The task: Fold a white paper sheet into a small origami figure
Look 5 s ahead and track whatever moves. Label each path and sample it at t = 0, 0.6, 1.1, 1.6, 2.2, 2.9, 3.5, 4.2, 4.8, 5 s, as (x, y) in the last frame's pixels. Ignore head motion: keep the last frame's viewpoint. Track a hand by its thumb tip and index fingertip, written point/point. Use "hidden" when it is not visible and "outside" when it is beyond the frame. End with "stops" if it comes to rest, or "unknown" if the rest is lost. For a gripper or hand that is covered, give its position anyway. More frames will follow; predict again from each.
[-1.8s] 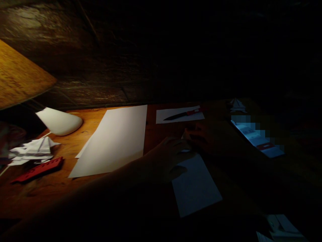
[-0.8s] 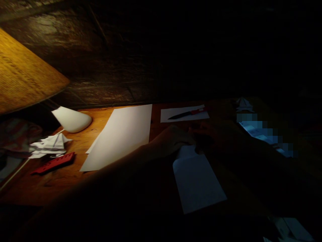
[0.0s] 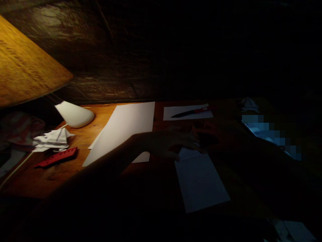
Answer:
left hand: (182, 160)/(202, 153) (180, 164)/(200, 140) (187, 146)/(193, 137) (188, 144)/(191, 142) (180, 157)/(179, 161) (175, 174)/(176, 176) unknown
right hand: (200, 150)/(191, 131) (200, 152)/(191, 128) (200, 152)/(191, 131) (199, 152)/(191, 130) (199, 151)/(192, 129) (199, 152)/(191, 129) (199, 152)/(192, 128) (200, 137)/(192, 126) (198, 139)/(191, 126) (197, 141)/(192, 129)

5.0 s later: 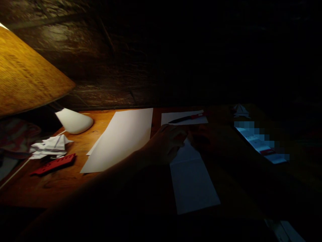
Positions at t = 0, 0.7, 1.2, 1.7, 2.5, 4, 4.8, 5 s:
creased white paper sheet: (192, 177) (192, 177) (193, 177) (194, 178) (170, 159) (191, 169) (189, 146) (195, 149)
left hand: (177, 149)/(185, 148) (175, 151)/(179, 152) (175, 155)/(170, 161) (184, 171)/(185, 147) (171, 141)/(175, 138) (182, 141)/(181, 137) (165, 121)/(166, 126) (156, 114)/(159, 126)
right hand: (193, 146)/(188, 134) (193, 145)/(188, 136) (192, 145)/(189, 136) (198, 140)/(189, 132) (192, 144)/(191, 125) (188, 145)/(187, 139) (194, 137)/(191, 137) (197, 137)/(195, 138)

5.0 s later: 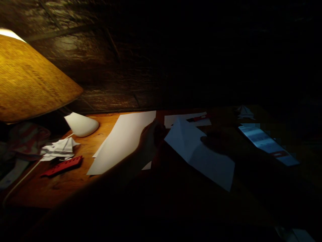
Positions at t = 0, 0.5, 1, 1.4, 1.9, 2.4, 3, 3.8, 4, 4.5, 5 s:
creased white paper sheet: (200, 151) (203, 176) (191, 135) (195, 146) (197, 154) (198, 158) (203, 169) stops
left hand: (160, 116)/(163, 128) (185, 161)/(188, 151) (182, 143)/(175, 129) (188, 150)/(183, 131) (185, 145)/(187, 141) (179, 139)/(178, 130) (187, 158)/(185, 148) (187, 161)/(189, 152) (187, 161)/(190, 150) (187, 160)/(195, 149) (187, 161)/(194, 151)
right hand: (201, 139)/(199, 140) (199, 154)/(197, 147) unknown

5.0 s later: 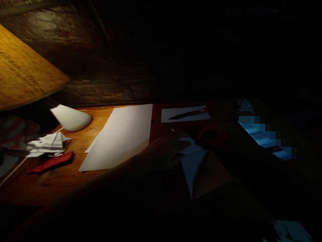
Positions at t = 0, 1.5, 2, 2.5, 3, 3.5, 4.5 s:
right hand: (198, 142)/(196, 142) (196, 146)/(198, 144) (196, 146)/(198, 144) (198, 144)/(200, 141) (203, 143)/(202, 136) (206, 146)/(200, 136) (194, 144)/(192, 143)

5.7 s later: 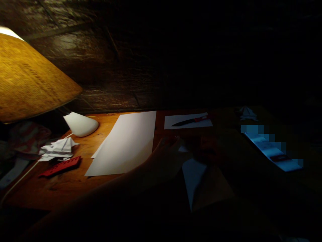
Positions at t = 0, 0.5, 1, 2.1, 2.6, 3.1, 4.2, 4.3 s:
left hand: (182, 158)/(191, 155) (183, 158)/(190, 153) (181, 157)/(189, 155) (184, 159)/(185, 156) (183, 159)/(187, 154) (184, 160)/(188, 155) (184, 155)/(183, 142) (185, 155)/(184, 143)

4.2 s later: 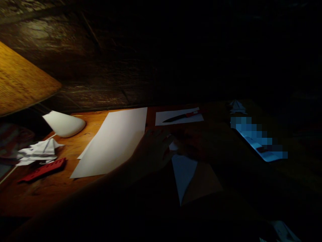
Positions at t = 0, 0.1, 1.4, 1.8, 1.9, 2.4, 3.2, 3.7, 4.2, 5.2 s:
creased white paper sheet: (193, 171) (193, 171) (192, 171) (193, 171) (193, 171) (192, 171) (191, 165) (190, 158) (188, 157) (175, 155)
left hand: (175, 151)/(174, 139) (176, 151)/(175, 139) (171, 147)/(168, 133) (170, 147)/(168, 134) (171, 147)/(168, 133) (170, 146)/(168, 134) (166, 136)/(166, 124) (168, 137)/(168, 127) (167, 136)/(169, 128) (173, 139)/(172, 129)
right hand: (181, 153)/(178, 146) (181, 153)/(179, 144) (193, 144)/(198, 147) (196, 147)/(196, 139) (197, 147)/(195, 140) (192, 147)/(196, 144) (185, 152)/(181, 136) (187, 145)/(184, 136) (189, 138)/(187, 138) (190, 134)/(187, 132)

